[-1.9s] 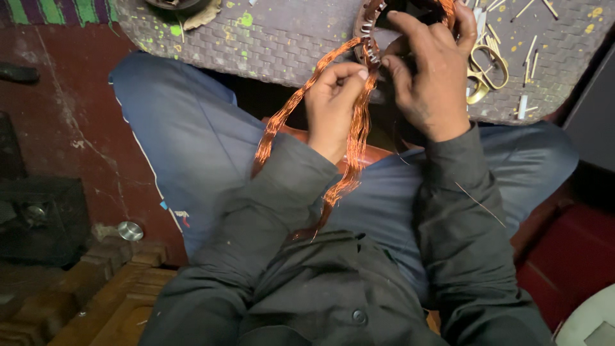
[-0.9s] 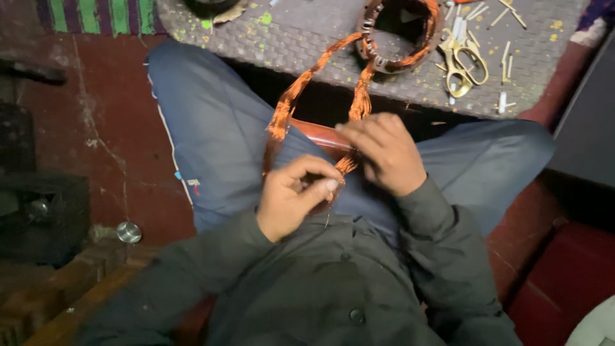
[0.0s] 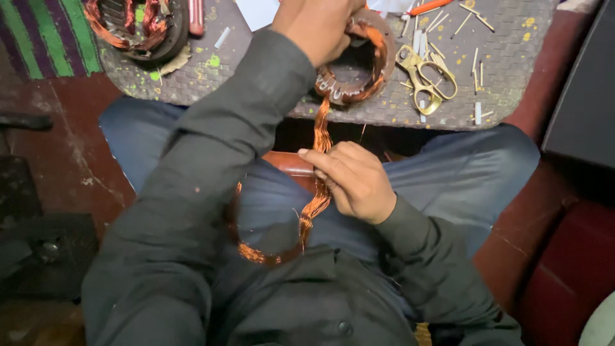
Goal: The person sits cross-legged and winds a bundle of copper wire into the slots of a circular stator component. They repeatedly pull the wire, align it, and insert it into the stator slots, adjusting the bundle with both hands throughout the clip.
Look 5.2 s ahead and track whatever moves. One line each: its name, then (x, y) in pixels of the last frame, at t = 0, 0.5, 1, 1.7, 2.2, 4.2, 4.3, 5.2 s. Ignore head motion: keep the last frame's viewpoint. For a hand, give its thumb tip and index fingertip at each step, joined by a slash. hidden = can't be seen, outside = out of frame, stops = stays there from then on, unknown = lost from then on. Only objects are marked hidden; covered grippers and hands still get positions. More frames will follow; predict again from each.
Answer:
circular stator with copper windings: (355, 60) (342, 77) (341, 77) (308, 110) (311, 108) hidden hidden (364, 83)
looped copper wire bundle: (321, 187) (314, 194) (311, 205) (299, 233) (298, 230) (307, 215) (309, 205) (304, 200)
left hand: (345, 30)/(355, 7) (313, 73)/(343, 33) (312, 70)/(340, 28) (307, 109)/(291, 85) (312, 109)/(288, 82) unknown
right hand: (319, 174)/(305, 149) (308, 179)/(290, 161) (305, 188)/(285, 175) (290, 212)/(267, 184) (290, 209)/(271, 185) (328, 198)/(302, 185) (339, 183)/(321, 173) (310, 269)/(285, 238)

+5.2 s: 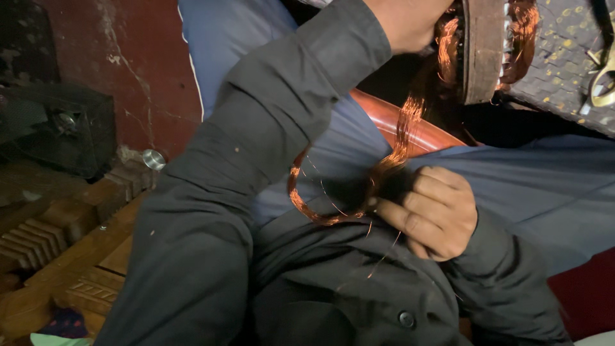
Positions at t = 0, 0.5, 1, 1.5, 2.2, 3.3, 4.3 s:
circular stator with copper windings: (485, 46) (481, 44) (484, 30) (491, 13) (475, 25) (472, 33) (472, 33)
looped copper wire bundle: (392, 161) (390, 160) (390, 160) (390, 160) (359, 149) (356, 164) (360, 164)
left hand: (432, 23)/(443, 6) (431, 20)/outside (438, 12)/outside (418, 33)/outside (302, 213)/(311, 175) (308, 214)/(312, 177) (283, 174)/(330, 167)
right hand: (394, 238)/(375, 197) (384, 257)/(373, 225) (399, 230)/(384, 198) (443, 97)/(438, 66) (455, 96)/(451, 71) (345, 204)/(332, 185) (454, 176)/(485, 143)

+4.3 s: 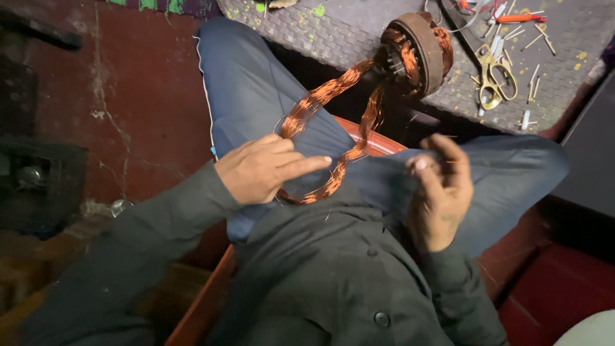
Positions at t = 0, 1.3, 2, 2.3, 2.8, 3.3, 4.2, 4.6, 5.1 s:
circular stator with copper windings: (416, 55) (416, 52) (419, 54) (417, 52) (418, 52) (418, 52) (420, 48) (419, 46) (417, 38)
looped copper wire bundle: (350, 157) (337, 148) (341, 149) (342, 150) (348, 154) stops
left hand: (282, 174)/(328, 157) (284, 189)/(293, 179) (284, 191)/(293, 182) (274, 192)/(282, 185) (272, 208)/(280, 202) (269, 232)/(266, 225) (273, 251)/(265, 240) (266, 252)/(258, 238) (245, 256)/(236, 245)
right hand: (421, 163)/(437, 137) (418, 91)/(460, 47) (421, 92)/(463, 47) (419, 91)/(461, 47) (421, 89)/(461, 46) (422, 89)/(462, 42) (424, 84)/(465, 41) (426, 82)/(463, 40) (429, 77)/(466, 30)

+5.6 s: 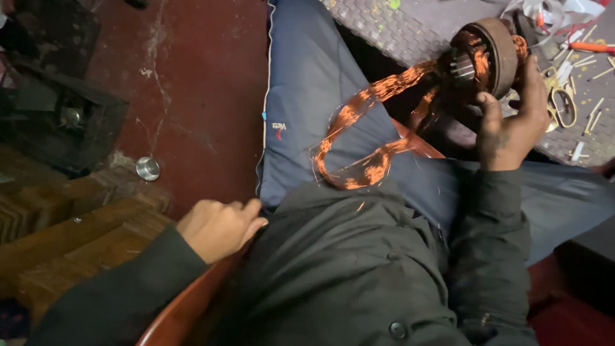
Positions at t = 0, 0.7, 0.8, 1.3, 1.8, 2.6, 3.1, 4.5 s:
circular stator with copper windings: (485, 59) (488, 58) (485, 59) (488, 59) (497, 61) (502, 63) (501, 58) (502, 11)
looped copper wire bundle: (392, 148) (392, 148) (392, 148) (392, 148) (379, 167) (374, 151) (378, 124) (398, 148)
left hand: (264, 224)/(249, 215) (204, 226)/(195, 217) (178, 218)/(165, 214) (241, 194)/(278, 141) (439, 97)/(443, 83) (447, 92)/(440, 99) (373, 131)/(367, 125) (376, 166)/(391, 144)
right hand: (485, 99)/(534, 59) (486, 100)/(532, 59) (481, 98)/(529, 59) (478, 95)/(524, 58) (482, 97)/(523, 65) (509, 91)/(538, 62) (510, 87)/(538, 59) (512, 54)/(565, 5)

